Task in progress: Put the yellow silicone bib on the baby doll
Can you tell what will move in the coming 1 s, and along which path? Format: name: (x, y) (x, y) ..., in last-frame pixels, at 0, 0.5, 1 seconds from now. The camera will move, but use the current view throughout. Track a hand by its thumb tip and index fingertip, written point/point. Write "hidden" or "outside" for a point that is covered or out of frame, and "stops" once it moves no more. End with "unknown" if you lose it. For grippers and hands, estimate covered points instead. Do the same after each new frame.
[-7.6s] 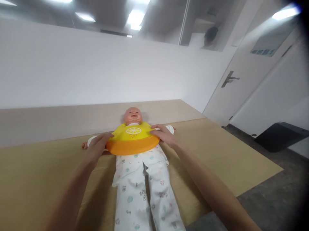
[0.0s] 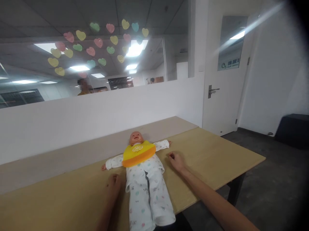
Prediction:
right hand: (169, 156)/(168, 157) (168, 145)/(167, 142) (169, 144)/(169, 141)

